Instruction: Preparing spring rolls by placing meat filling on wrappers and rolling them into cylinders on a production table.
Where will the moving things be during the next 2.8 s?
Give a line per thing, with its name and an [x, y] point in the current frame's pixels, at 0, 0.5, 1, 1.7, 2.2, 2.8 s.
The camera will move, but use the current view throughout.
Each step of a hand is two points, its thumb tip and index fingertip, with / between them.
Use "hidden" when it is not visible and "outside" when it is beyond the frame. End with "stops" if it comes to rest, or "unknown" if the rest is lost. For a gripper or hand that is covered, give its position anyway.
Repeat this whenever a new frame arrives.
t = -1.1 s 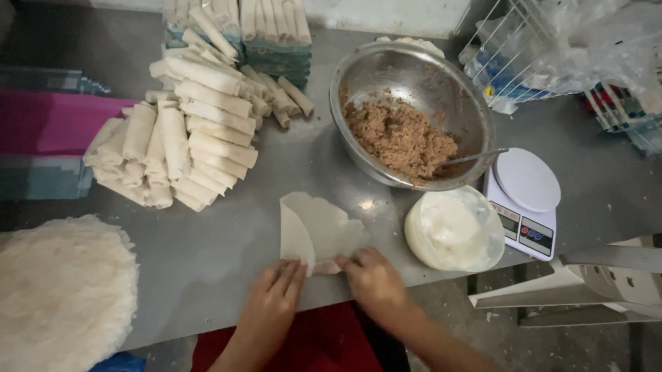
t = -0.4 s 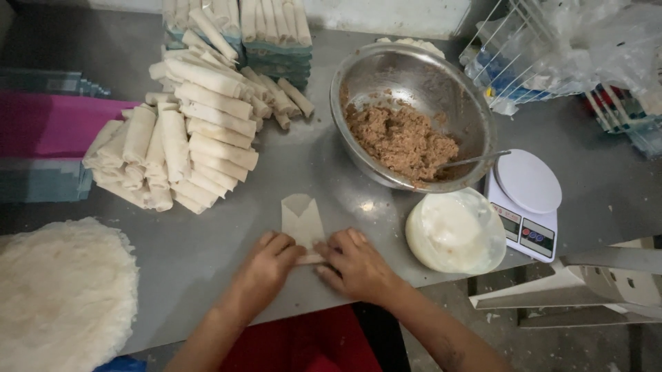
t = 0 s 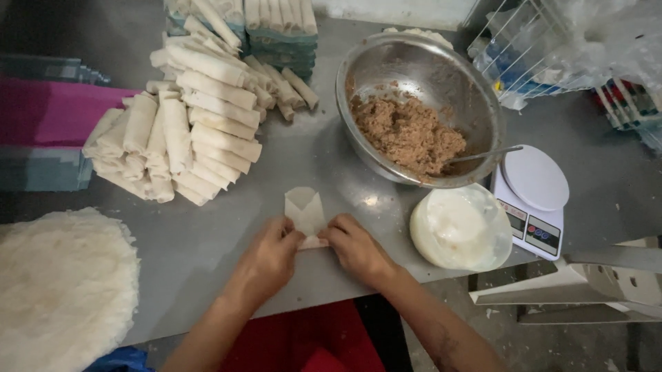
spring roll wrapper with filling: [307, 223] [307, 220] [310, 259] [312, 251] [314, 250] [301, 233]
left hand: [296, 237]/[299, 240] [298, 241]/[301, 233] [288, 275]/[298, 264] [289, 275]/[298, 264] [289, 269]/[296, 258] [274, 231]/[293, 221]
right hand: [324, 238]/[322, 238] [321, 237]/[320, 232] [330, 273]/[326, 260] [399, 243]/[416, 213] [318, 271]/[312, 230] [314, 245]/[303, 228]

